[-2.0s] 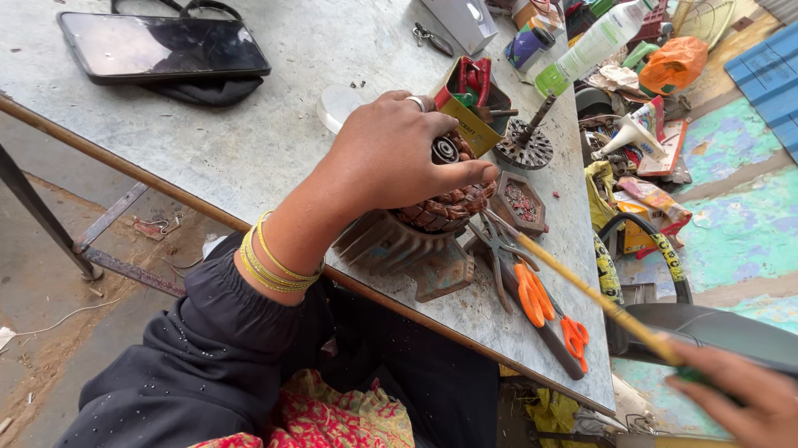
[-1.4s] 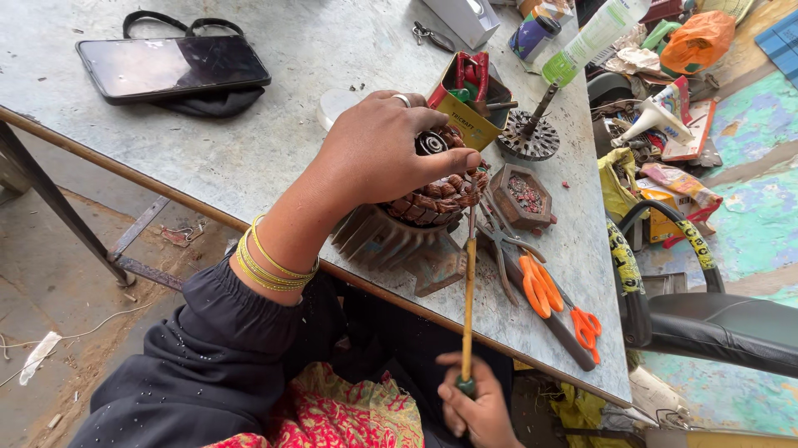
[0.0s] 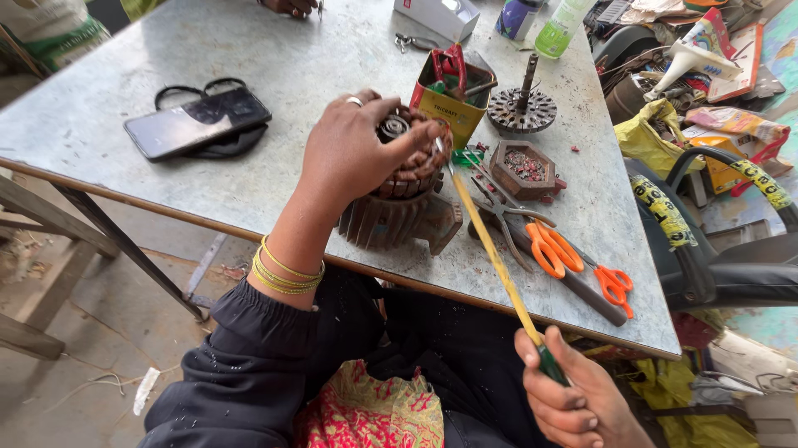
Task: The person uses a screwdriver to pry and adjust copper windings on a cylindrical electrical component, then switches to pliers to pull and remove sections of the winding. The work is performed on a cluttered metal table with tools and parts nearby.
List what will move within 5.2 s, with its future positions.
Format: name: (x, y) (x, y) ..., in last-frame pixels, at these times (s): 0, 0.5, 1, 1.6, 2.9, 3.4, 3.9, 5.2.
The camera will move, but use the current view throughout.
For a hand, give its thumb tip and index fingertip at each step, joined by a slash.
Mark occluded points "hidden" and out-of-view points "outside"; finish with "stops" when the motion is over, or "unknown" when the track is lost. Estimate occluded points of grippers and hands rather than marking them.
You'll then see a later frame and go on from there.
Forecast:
long yellow screwdriver with green handle: (505, 276) (512, 299) (510, 293) (538, 285) (475, 293) (498, 300) (512, 290) (446, 299)
left hand: (441, 132)/(395, 107) (433, 135)/(394, 109) (436, 136)/(397, 111) (437, 139)/(396, 109) (439, 135)/(399, 111) (438, 135)/(397, 114) (438, 127)/(390, 109) (438, 112)/(390, 99)
right hand: (554, 332)/(538, 366) (553, 394)/(549, 370) (548, 372)/(561, 334) (615, 374)/(624, 325) (510, 382)/(495, 361) (564, 401)/(561, 355) (583, 390)/(587, 337) (489, 357)/(447, 349)

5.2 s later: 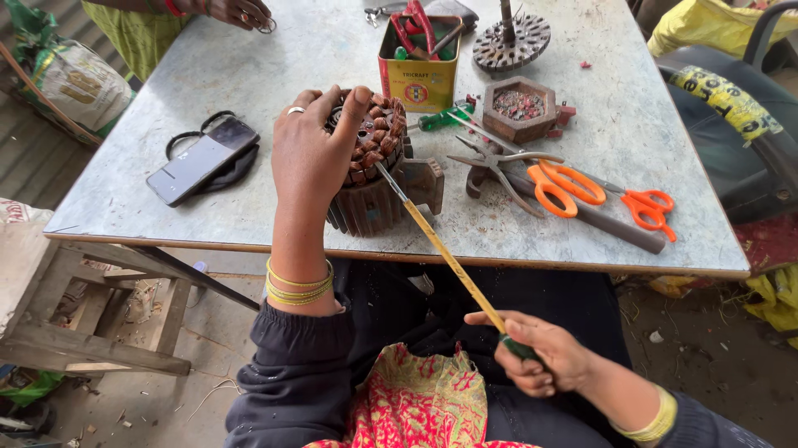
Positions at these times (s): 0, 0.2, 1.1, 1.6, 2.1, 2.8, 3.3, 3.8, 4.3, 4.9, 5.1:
long yellow screwdriver with green handle: (459, 271) (477, 254) (532, 251) (557, 256) (489, 264) (516, 250) (532, 249) (529, 249) (549, 254) (500, 238) (500, 246)
copper-wound stator on finned cylindrical housing: (363, 162) (355, 162) (367, 172) (373, 177) (371, 178) (367, 180) (372, 178) (374, 176) (373, 180) (378, 170) (373, 175)
left hand: (367, 93)/(336, 93) (377, 113)/(330, 104) (389, 116)/(347, 113) (385, 121)/(364, 103) (388, 121)/(368, 102) (371, 116)/(352, 111) (370, 109)/(354, 120) (374, 108)/(352, 112) (377, 106)/(349, 116) (388, 109)/(328, 127) (398, 120)/(334, 117)
right hand: (513, 322)/(472, 321) (541, 315)/(511, 297) (622, 335)/(608, 277) (693, 343)/(648, 286) (544, 340)/(537, 294) (583, 322)/(574, 276) (617, 332)/(607, 285) (609, 330)/(601, 284) (663, 356)/(644, 307) (564, 329)/(558, 275) (559, 325)/(557, 278)

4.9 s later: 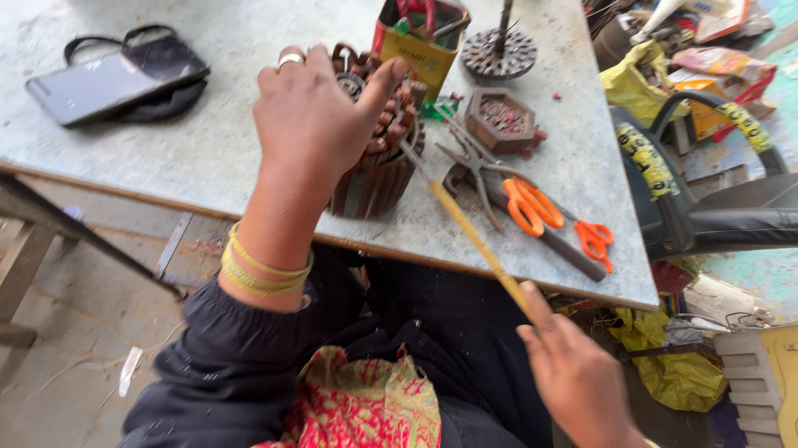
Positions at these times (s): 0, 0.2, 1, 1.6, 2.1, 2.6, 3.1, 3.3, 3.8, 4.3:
long yellow screwdriver with green handle: (476, 240) (469, 248) (429, 270) (456, 251) (461, 237) (419, 235) (384, 228) (390, 223) (380, 218) (425, 226)
left hand: (401, 76)/(317, 76) (410, 92)/(328, 66) (414, 79)/(386, 72) (402, 70)/(383, 67) (403, 58)/(376, 63) (407, 55)/(393, 69) (400, 51)/(384, 70) (398, 49)/(385, 63) (394, 43)/(380, 62) (384, 41)/(363, 67)
right hand: (520, 336)/(528, 286) (512, 332)/(520, 287) (468, 362)/(465, 364) (511, 335)/(514, 304) (520, 325)/(532, 286) (434, 323)/(439, 328) (365, 297)/(373, 314) (386, 318)/(396, 335) (370, 291)/(374, 310) (452, 333)/(454, 342)

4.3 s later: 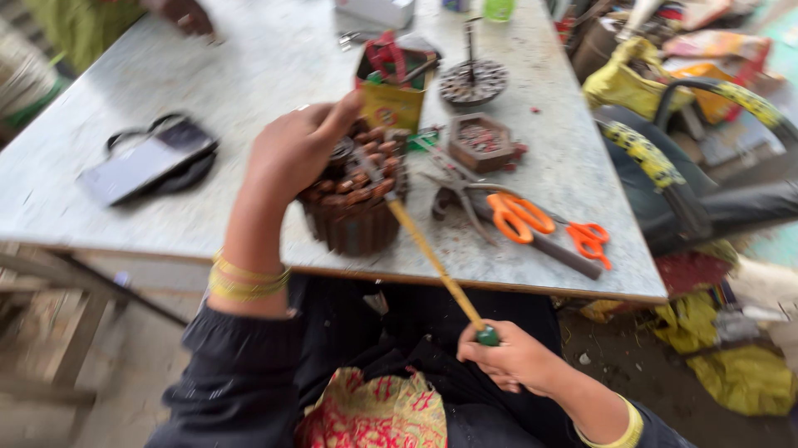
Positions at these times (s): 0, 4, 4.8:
long yellow screwdriver with green handle: (426, 250) (438, 254) (446, 268)
copper-wound stator on finned cylindrical housing: (352, 182) (353, 200) (345, 199)
left hand: (356, 100)/(347, 120) (359, 130)/(342, 141) (369, 128)/(359, 136)
right hand: (464, 351)/(468, 359) (457, 343)/(462, 323) (491, 340)/(485, 353)

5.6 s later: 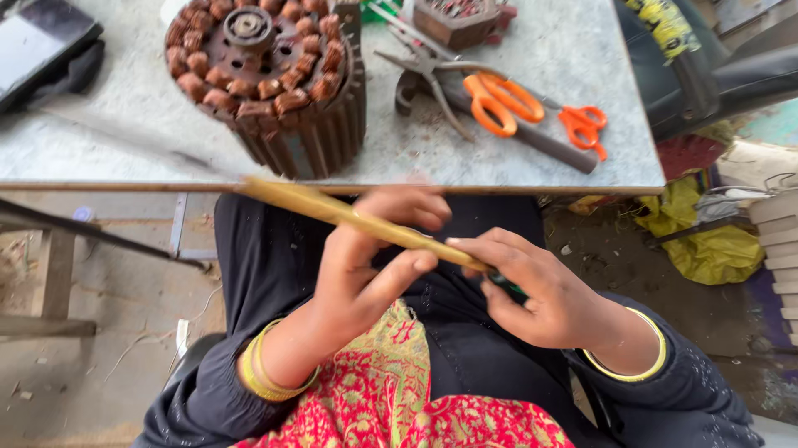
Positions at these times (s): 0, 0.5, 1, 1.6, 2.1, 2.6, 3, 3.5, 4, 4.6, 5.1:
long yellow screwdriver with green handle: (337, 212) (268, 204) (314, 178) (458, 219) (469, 235) (464, 231) (458, 228) (452, 234) (452, 237) (473, 234) (465, 240)
copper-wound stator on finned cylindrical housing: (272, 77) (272, 77) (272, 77) (272, 77) (272, 77) (278, 87) (281, 83) (282, 86) (280, 77) (296, 82) (291, 83)
left hand: (422, 254)/(402, 199) (367, 232)/(393, 214) (403, 241)/(426, 239) (289, 199)/(287, 200) outside outside outside outside outside outside outside
right hand: (487, 285)/(460, 239) (480, 274)/(472, 247) (490, 272)/(459, 301) (532, 303)/(518, 251) (528, 313)/(523, 263) (531, 315)/(525, 268) (529, 316)/(520, 264) (529, 322)/(515, 268) (533, 324)/(521, 276) (565, 331)/(544, 275) (560, 333)/(537, 281)

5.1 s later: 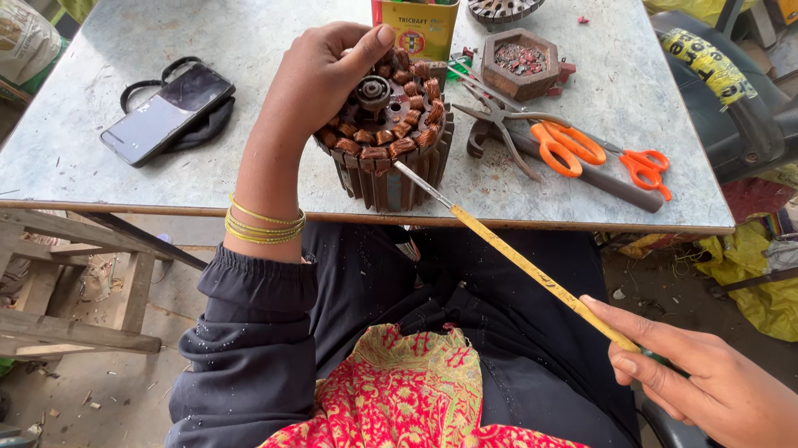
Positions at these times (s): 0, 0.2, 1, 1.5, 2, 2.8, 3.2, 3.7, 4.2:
long yellow screwdriver with green handle: (526, 266) (527, 263) (540, 263) (540, 264) (538, 264) (542, 262) (547, 258) (535, 243) (474, 239)
right hand: (631, 363)/(603, 309) (629, 360)/(602, 307) (643, 365)/(620, 311) (646, 364)/(621, 311) (641, 364)/(615, 307) (648, 362)/(620, 305) (649, 357)/(624, 305) (642, 341)/(613, 280) (519, 306)/(513, 266)

